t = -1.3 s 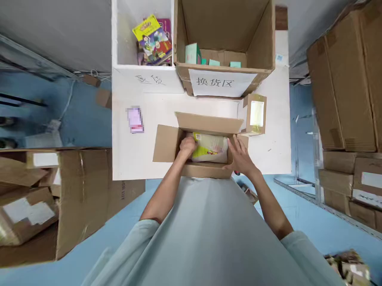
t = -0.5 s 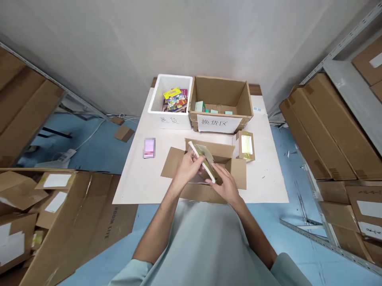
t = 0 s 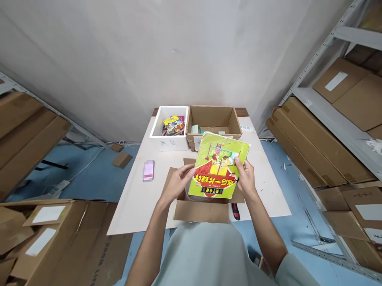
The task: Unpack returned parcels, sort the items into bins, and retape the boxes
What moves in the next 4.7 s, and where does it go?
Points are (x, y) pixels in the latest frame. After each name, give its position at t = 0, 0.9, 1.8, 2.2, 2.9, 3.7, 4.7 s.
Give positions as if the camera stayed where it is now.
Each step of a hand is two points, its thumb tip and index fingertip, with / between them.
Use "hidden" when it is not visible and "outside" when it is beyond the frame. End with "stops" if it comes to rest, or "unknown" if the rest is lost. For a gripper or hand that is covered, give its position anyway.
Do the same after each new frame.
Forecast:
green picture book: (217, 167) (208, 175) (213, 158) (218, 163) (208, 158) (210, 171) (208, 178)
left hand: (198, 168)/(197, 166) (201, 168)/(202, 160) (209, 176)/(212, 178) (205, 173)/(201, 165) (199, 170)/(198, 165) (198, 167)/(193, 162) (185, 171)/(181, 169)
right hand: (236, 156)/(231, 158) (216, 173)/(210, 171) (208, 172)/(212, 161) (224, 164)/(219, 164) (224, 162)/(224, 156) (227, 166)/(222, 163) (226, 169)/(226, 162)

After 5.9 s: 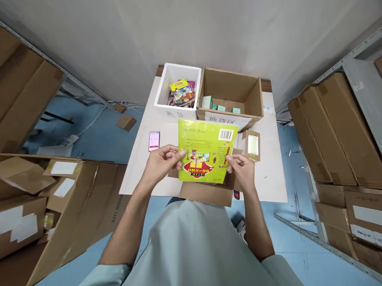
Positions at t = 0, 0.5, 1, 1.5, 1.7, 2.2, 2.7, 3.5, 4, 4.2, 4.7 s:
green picture book: (205, 152) (195, 175) (190, 83) (181, 94) stops
open cardboard box with white padding: (207, 188) (207, 188) (207, 188) (207, 188) (208, 172) (211, 168) (233, 184) outside outside outside outside
left hand: (191, 153)/(181, 155) (152, 164)/(164, 160) (131, 74)/(130, 64) (169, 157)/(169, 153) (179, 170)/(179, 166) (182, 168)/(180, 167) (196, 174)/(194, 172) (277, 255)/(271, 244) outside (279, 283)/(279, 276) (260, 217)/(255, 209)
right hand: (226, 155)/(225, 160) (193, 169)/(196, 166) (169, 88)/(178, 83) (235, 175)/(240, 174) (246, 189)/(253, 190) (244, 186)/(242, 186) (276, 229)/(271, 227) outside outside outside (282, 233)/(276, 226)

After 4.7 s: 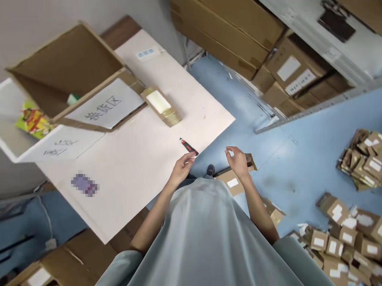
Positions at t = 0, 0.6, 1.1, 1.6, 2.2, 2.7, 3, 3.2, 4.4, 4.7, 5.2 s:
small taped cardboard parcel: (161, 106) (161, 106) (159, 106) (149, 128) (149, 163) (145, 165) (148, 169) (149, 169) (147, 167) (147, 167) (151, 166)
left hand: (196, 158)/(196, 154) (118, 174)/(125, 166) (100, 169)/(109, 163) (129, 174)/(131, 170) (146, 186)/(141, 177) (126, 180)/(133, 176) (131, 181)/(138, 178) (130, 186)/(139, 182) (141, 188)/(135, 181) (141, 187)/(139, 180) (138, 185)/(140, 178)
right hand: (226, 151)/(224, 149) (164, 133)/(171, 125) (162, 122)/(171, 109) (163, 139)/(159, 126) (166, 165)/(166, 147) (157, 157)/(159, 151) (159, 158)/(162, 156) (166, 158)/(168, 157) (162, 156)/(164, 153) (162, 161)/(163, 156) (162, 157)/(164, 155)

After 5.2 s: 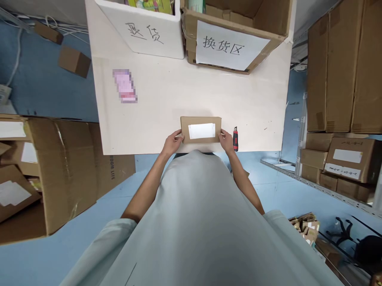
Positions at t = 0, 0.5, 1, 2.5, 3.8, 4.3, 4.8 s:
small taped cardboard parcel: (201, 130) (205, 127) (211, 125) (199, 126) (192, 129) (179, 132) (179, 132)
red and black utility knife: (236, 139) (236, 139) (236, 139) (236, 139) (216, 130) (195, 130) (166, 133)
left hand: (184, 136)/(184, 130) (193, 144)/(192, 137) (204, 147)/(205, 137) (181, 140)/(177, 133) (171, 134)/(171, 129) (164, 136)/(164, 132) (164, 137)/(166, 131)
right hand: (217, 132)/(216, 130) (223, 134)/(221, 134) (227, 134)/(224, 136) (222, 134)/(220, 130) (217, 130)/(216, 133) (195, 131)/(199, 130) (170, 135)/(176, 133)

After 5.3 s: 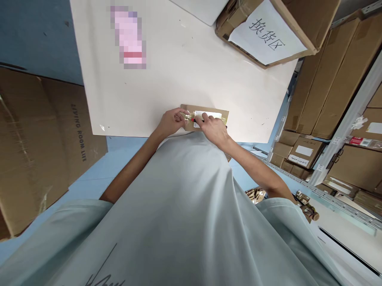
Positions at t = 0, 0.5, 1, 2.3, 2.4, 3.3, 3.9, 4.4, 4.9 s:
small taped cardboard parcel: (205, 119) (206, 120) (207, 120) (188, 114) (187, 114) (214, 116) (214, 114) (212, 118) (212, 121)
red and black utility knife: (198, 120) (203, 121) (229, 123) (226, 121) (227, 121) (228, 123) (205, 121) (201, 121) (200, 125)
right hand: (205, 122)/(199, 120) (213, 123)/(207, 121) (239, 126)/(231, 124) (225, 118)/(217, 120) (226, 119)/(218, 122) (229, 124)/(225, 121) (203, 123)/(201, 117) (200, 123)/(198, 125) (199, 130)/(196, 131)

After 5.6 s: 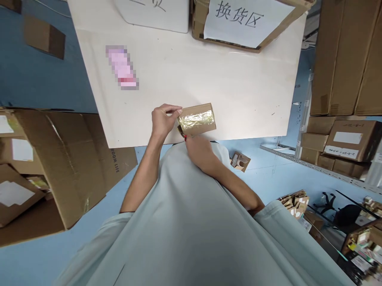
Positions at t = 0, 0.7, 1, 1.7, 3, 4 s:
small taped cardboard parcel: (197, 120) (196, 114) (195, 112) (195, 114) (196, 117) (182, 120)
red and black utility knife: (183, 135) (225, 125) (219, 118) (217, 121) (217, 125) (211, 123)
left hand: (181, 111)/(182, 110) (211, 114)/(213, 114) (211, 112)/(212, 113) (209, 114)/(214, 116) (210, 119)/(214, 119) (178, 129)/(172, 121)
right hand: (193, 143)/(187, 145) (226, 129)/(221, 121) (219, 121)/(216, 112) (218, 123)/(218, 121) (217, 130)/(217, 127) (207, 116)/(207, 119)

